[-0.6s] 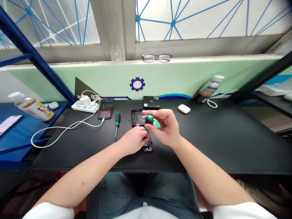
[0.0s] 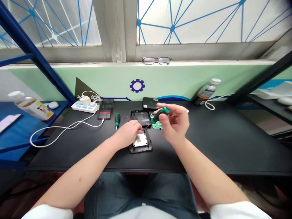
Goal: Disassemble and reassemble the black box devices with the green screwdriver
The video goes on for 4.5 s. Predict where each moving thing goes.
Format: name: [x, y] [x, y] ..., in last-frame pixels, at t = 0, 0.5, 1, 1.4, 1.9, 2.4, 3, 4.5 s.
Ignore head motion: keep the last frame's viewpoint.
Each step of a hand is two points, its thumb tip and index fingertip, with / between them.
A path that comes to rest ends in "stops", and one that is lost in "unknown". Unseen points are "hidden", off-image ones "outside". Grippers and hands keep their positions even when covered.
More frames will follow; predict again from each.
green and black screwdriver: [156, 117] [174, 108] [173, 109] [175, 113] [178, 119] stops
silver metal heat sink plate: [141, 141] [141, 141] [141, 141] [141, 141] [139, 140] [155, 134] [155, 137] [156, 138]
green circuit board: [157, 124] [157, 124] [157, 124] [157, 124] [157, 124] [157, 124] [157, 124] [159, 115]
left hand: [137, 129]/[138, 132] [124, 119]/[126, 121] [128, 127]/[129, 122] [131, 145]/[134, 130] [131, 143]/[133, 132] [132, 141]/[134, 128] [133, 137]/[135, 127] [129, 124]/[131, 117]
right hand: [162, 116]/[167, 108] [176, 99]/[179, 97] [170, 111]/[171, 108] [157, 113]/[157, 109] [139, 145]/[133, 139] [158, 139]/[154, 134] [157, 143]/[153, 137] [163, 118]/[164, 119]

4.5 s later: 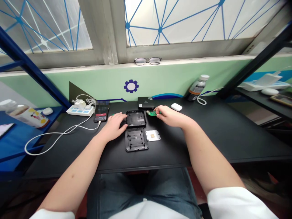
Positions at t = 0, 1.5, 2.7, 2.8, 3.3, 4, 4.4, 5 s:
silver metal heat sink plate: [153, 136] [153, 136] [153, 136] [153, 136] [153, 134] [141, 137] [137, 138] [137, 139]
green circuit board: [153, 113] [133, 118] [135, 120] stops
left hand: [125, 125]/[128, 118] [129, 125]/[128, 122] [129, 135]/[128, 127] [128, 142]/[126, 130] [131, 149]/[128, 138] [131, 148]/[129, 137] [131, 146]/[129, 137] [129, 146]/[129, 137]
right hand: [158, 116]/[159, 117] [137, 123]/[134, 124] [142, 128]/[146, 127] [150, 135]/[152, 129] [157, 140]/[157, 131] [145, 143]/[145, 135] [139, 145]/[141, 138] [139, 147]/[140, 138]

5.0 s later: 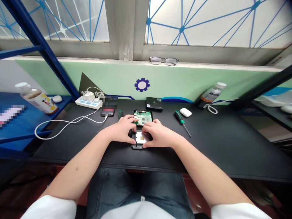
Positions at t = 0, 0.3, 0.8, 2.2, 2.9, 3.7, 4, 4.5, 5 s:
green and black screwdriver: [182, 122] [182, 122] [177, 115] [143, 115] [148, 112] [155, 110] [156, 110] [148, 114] [140, 120]
left hand: [134, 143]/[134, 135] [128, 121]/[130, 119] [126, 119]/[129, 119] [127, 119]/[131, 118] [131, 119]/[132, 119] [130, 115]/[134, 119] [131, 115]/[134, 119] [137, 127]/[137, 131] [135, 132]/[137, 134]
right hand: [143, 146]/[146, 137] [151, 120]/[154, 118] [173, 118]/[178, 114] [141, 119]/[140, 109] [149, 117]/[155, 106] [155, 114]/[164, 102] [155, 114]/[164, 103] [150, 119]/[153, 100] [142, 124]/[141, 108]

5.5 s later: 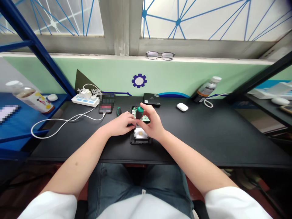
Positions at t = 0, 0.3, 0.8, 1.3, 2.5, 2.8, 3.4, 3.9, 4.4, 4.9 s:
left hand: [134, 126]/[137, 129] [127, 113]/[129, 116] [123, 115]/[127, 117] [123, 115]/[126, 116] [125, 116]/[128, 118] [125, 116]/[128, 117] [125, 116]/[128, 117] [125, 116]/[129, 117] [125, 116]/[129, 117] [127, 117]/[129, 118]
right hand: [137, 120]/[139, 105] [145, 115]/[145, 104] [148, 115]/[147, 108] [151, 112]/[146, 107] [147, 114]/[143, 108] [141, 117]/[147, 113] [145, 114]/[140, 107] [141, 116]/[144, 111] [142, 116]/[140, 109] [141, 116]/[140, 108]

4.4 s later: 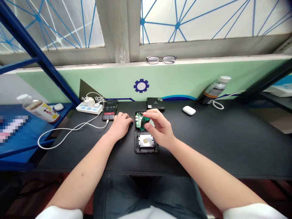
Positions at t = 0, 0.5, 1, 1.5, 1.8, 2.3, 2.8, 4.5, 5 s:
green and black screwdriver: [144, 124] [142, 123] [142, 123] [144, 121] [154, 111] [156, 111] [155, 111] [148, 128] [146, 131]
left hand: [129, 122]/[133, 123] [131, 124]/[133, 124] [131, 124]/[134, 126] [133, 126]/[133, 128] [134, 123]/[133, 127] [137, 126]/[138, 130] [138, 126]/[139, 131] unknown
right hand: [146, 125]/[143, 117] [145, 124]/[143, 115] [143, 125]/[143, 116] [143, 124]/[147, 112] [155, 113]/[165, 101] [157, 112]/[166, 101] [157, 114]/[163, 99] [145, 136]/[150, 127] [151, 129]/[144, 122]

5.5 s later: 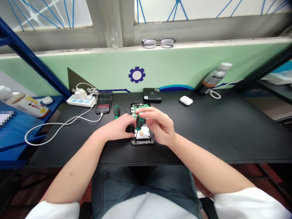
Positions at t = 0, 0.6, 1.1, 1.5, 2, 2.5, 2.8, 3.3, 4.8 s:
green and black screwdriver: [140, 123] [143, 122] [140, 123] [137, 125] [139, 121] [140, 120] [160, 101] [156, 104] [155, 117]
left hand: [133, 135]/[136, 129] [121, 113]/[125, 108] [125, 112]/[126, 113] [127, 111]/[127, 113] [131, 113]/[131, 115] [133, 116]/[135, 116] [133, 118]/[137, 115] [136, 122]/[139, 122] [133, 118]/[136, 120]
right hand: [147, 122]/[140, 120] [141, 124]/[148, 118] [140, 126]/[136, 117] [139, 127]/[136, 119] [135, 128]/[137, 114] [139, 124]/[141, 111] [159, 104]/[170, 92] [155, 108]/[164, 95] [145, 118]/[150, 107]

